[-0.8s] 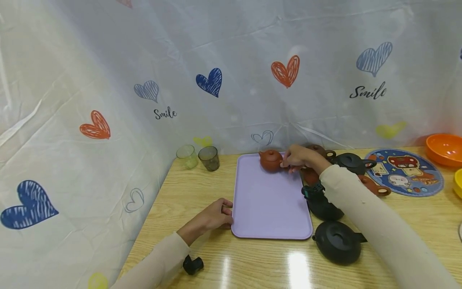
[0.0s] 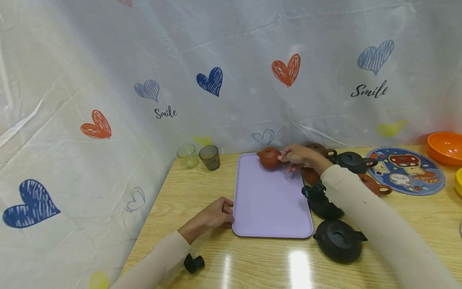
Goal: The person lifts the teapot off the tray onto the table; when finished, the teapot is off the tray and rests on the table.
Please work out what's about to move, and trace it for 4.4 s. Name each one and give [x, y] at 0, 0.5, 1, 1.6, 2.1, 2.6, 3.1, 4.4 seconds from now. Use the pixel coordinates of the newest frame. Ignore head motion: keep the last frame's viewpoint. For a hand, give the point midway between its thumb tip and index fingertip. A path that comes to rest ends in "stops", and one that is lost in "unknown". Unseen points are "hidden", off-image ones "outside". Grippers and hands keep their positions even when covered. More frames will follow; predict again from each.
reddish-brown clay teapot: [269, 158] [270, 158] [271, 152] [272, 152] [274, 156] [279, 164] [297, 174] [365, 206]
right hand: [280, 160] [281, 158] [282, 154] [284, 152] [288, 156] [297, 165] [317, 174] [388, 208]

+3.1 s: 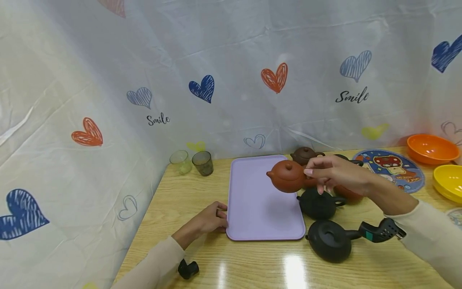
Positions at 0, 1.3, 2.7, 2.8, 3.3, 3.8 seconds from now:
reddish-brown clay teapot: [287, 176] [352, 205] [363, 218] stops
right hand: [306, 176] [373, 206] [383, 220] [382, 220] [381, 218] [399, 203]

